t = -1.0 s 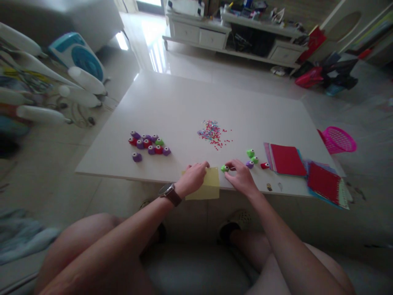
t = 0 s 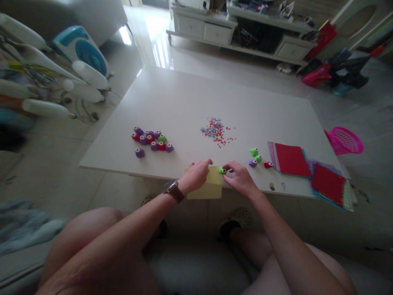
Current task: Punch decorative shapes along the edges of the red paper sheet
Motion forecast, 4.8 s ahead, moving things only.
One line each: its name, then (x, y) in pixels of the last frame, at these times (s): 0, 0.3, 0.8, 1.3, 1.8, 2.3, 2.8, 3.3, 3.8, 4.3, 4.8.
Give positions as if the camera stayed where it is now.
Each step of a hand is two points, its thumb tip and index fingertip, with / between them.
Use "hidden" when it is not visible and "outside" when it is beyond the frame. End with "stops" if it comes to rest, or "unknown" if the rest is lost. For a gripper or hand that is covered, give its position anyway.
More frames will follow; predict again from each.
yellow paper sheet: (205, 183) (204, 186) (204, 187) (204, 188) (204, 188) (204, 188) (201, 188) (200, 187) (200, 187) (201, 184) (204, 174)
green craft punch: (222, 170) (219, 173) (220, 175) (219, 174) (218, 173) (219, 175) (224, 169) (235, 166) (233, 169) (236, 168) (221, 168)
left hand: (205, 169)/(212, 166) (206, 172)/(212, 168) (210, 176)/(211, 175) (211, 177)/(212, 174) (211, 177)/(215, 170) (211, 178)/(221, 171) (210, 177)/(215, 168) (208, 179)/(210, 171) (207, 179)/(210, 171) (204, 180)/(211, 171) (218, 175)/(218, 164)
right hand: (225, 175)/(223, 172) (221, 175)/(220, 172) (222, 175)/(221, 174) (221, 173)/(220, 172) (219, 172)/(219, 172) (220, 172)/(219, 172) (224, 168)/(225, 168) (235, 168)/(233, 166) (232, 173)/(224, 163) (238, 171)/(233, 164) (223, 172)/(220, 165)

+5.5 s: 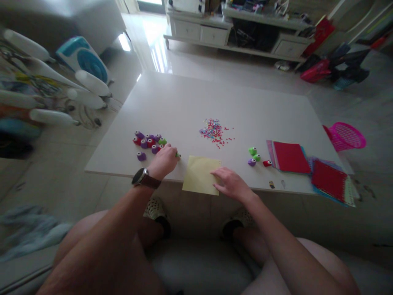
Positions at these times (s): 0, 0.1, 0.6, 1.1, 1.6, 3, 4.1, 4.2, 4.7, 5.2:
yellow paper sheet: (202, 175) (203, 175) (203, 176) (205, 175) (198, 181) (205, 182) (203, 185) stops
green craft punch: (177, 155) (176, 156) (173, 154) (169, 152) stops
red craft punch: (267, 163) (267, 163) (267, 163) (265, 164) (250, 171) (223, 170) (218, 175) stops
left hand: (177, 157)/(177, 158) (174, 157)/(174, 158) (178, 159)/(179, 157) (207, 177)/(212, 174) (202, 174)/(205, 165) (205, 171)/(210, 167) (210, 176)/(210, 173) (211, 178)/(211, 174) (211, 178)/(212, 174) (209, 180)/(219, 175)
right hand: (214, 184)/(209, 175) (215, 184)/(209, 176) (215, 183)/(209, 176) (259, 166)/(264, 164) (250, 171)/(250, 167) (224, 172)/(223, 171) (219, 174)/(219, 175) (219, 175)/(219, 176) (218, 174)/(218, 175) (215, 174)/(219, 175)

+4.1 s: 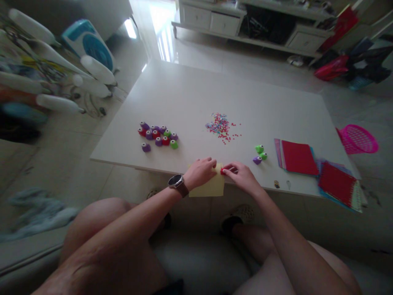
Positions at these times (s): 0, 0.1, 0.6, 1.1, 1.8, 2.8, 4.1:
red craft punch: (223, 171) (223, 171) (222, 171) (223, 171) (230, 168) (235, 166) hidden
left hand: (215, 171)/(215, 169) (215, 173)/(215, 169) (215, 174)/(216, 170) (213, 176)/(223, 171) (213, 176)/(221, 166) (209, 174)/(211, 169) (211, 172)/(214, 171)
right hand: (223, 170)/(223, 172) (224, 171)/(223, 172) (223, 171)/(222, 172) (220, 170)/(224, 171) (228, 166)/(229, 166) (230, 169)/(227, 167) (222, 175)/(221, 178)

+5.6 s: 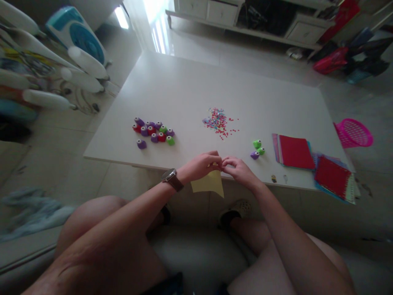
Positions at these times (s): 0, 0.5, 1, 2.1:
left hand: (222, 167)/(221, 172) (223, 168)/(222, 173) (224, 169)/(222, 174) (214, 161)/(213, 164)

